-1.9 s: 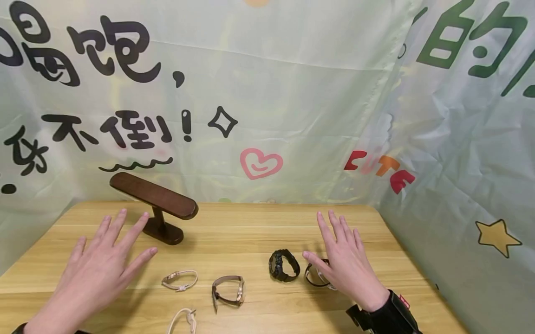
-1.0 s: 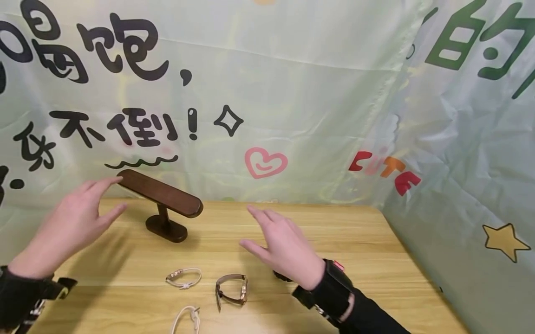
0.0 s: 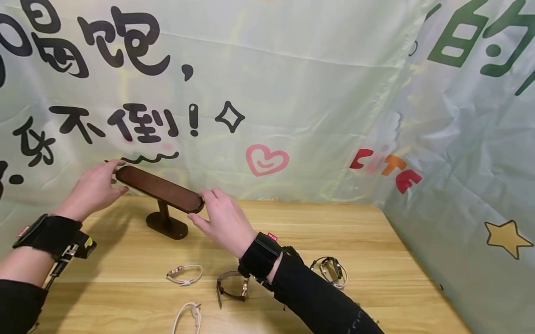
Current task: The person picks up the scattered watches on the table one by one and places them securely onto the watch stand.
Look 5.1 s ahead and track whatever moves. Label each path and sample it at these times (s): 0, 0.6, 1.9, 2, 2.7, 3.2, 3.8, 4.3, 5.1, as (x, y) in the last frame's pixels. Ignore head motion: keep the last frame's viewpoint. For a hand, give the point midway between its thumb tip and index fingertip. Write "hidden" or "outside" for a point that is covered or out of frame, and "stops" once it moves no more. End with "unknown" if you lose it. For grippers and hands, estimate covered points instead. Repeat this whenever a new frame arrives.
dark wooden T-bar watch stand: (161, 195) (163, 195) (209, 201) (212, 202) (239, 207) (253, 210) (260, 210) stops
left hand: (126, 175) (127, 175) (165, 192) (168, 193) (193, 204) (206, 207) (213, 206) stops
right hand: (197, 206) (199, 204) (256, 206) (259, 206) (288, 204) (304, 205) (311, 209) (310, 208) (312, 214)

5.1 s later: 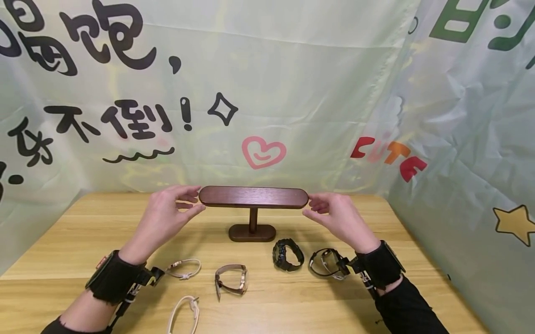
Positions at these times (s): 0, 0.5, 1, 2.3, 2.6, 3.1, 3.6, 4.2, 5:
chunky black sports watch: (288, 254) (288, 254) (288, 254) (288, 254) (286, 258) (285, 259) (286, 260) (285, 258) (276, 251)
left hand: (204, 198) (208, 211) (239, 240) (258, 263) (260, 264) (261, 268) (262, 269) (262, 269) (262, 259)
right hand: (310, 206) (306, 223) (299, 237) (295, 248) (294, 250) (292, 251) (291, 252) (291, 249) (283, 239)

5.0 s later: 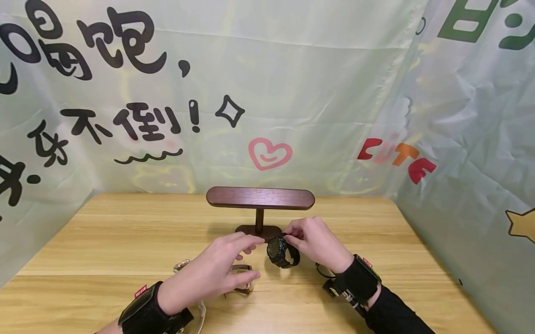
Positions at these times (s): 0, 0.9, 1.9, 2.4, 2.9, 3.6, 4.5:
chunky black sports watch: (282, 251) (274, 246) (268, 244) (264, 249) (264, 250) (265, 251) (241, 234)
left hand: (267, 260) (267, 249) (271, 247) (273, 251) (274, 251) (273, 252) (247, 236)
right hand: (289, 240) (283, 234) (278, 231) (275, 234) (275, 234) (275, 236) (293, 214)

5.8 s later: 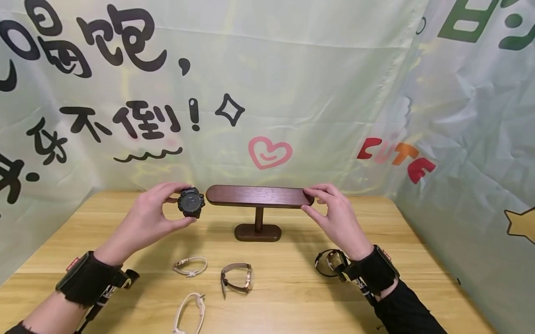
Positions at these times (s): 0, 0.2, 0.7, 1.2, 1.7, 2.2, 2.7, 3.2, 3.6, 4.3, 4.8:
chunky black sports watch: (191, 202) (191, 200) (197, 197) (205, 195) (214, 196) (221, 196) (233, 196) (246, 197) (253, 197) stops
left hand: (196, 204) (197, 203) (203, 199) (210, 197) (219, 199) (228, 199) (240, 200) (253, 201) stops

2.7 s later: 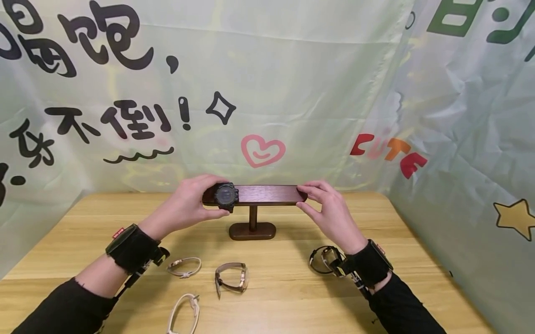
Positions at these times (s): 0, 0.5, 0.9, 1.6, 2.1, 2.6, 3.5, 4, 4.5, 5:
chunky black sports watch: (226, 196) (239, 196) (245, 196) stops
left hand: (233, 199) (246, 200) (251, 200) (251, 200) (247, 200) (245, 214) (243, 245) (248, 266) (249, 277) (248, 283)
right hand: (302, 198) (302, 198) (302, 198) (303, 198) (302, 198) (301, 198) (296, 205) (289, 226) (284, 251) (280, 259)

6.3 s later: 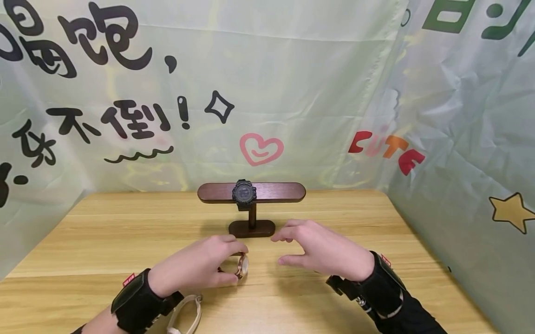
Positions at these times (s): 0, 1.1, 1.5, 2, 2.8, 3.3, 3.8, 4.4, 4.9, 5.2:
white-dial watch with brown strap: (238, 266) (243, 233) (246, 229) (253, 234) (255, 237) (255, 239) (256, 239) (256, 238) (261, 232) (266, 228)
left hand: (246, 270) (249, 235) (249, 231) (252, 237) (255, 241) (257, 246) (257, 247) (259, 244) (241, 224) (222, 204)
right hand: (279, 255) (273, 235) (269, 230) (262, 235) (260, 240) (261, 242) (261, 243) (263, 242) (267, 236) (272, 231)

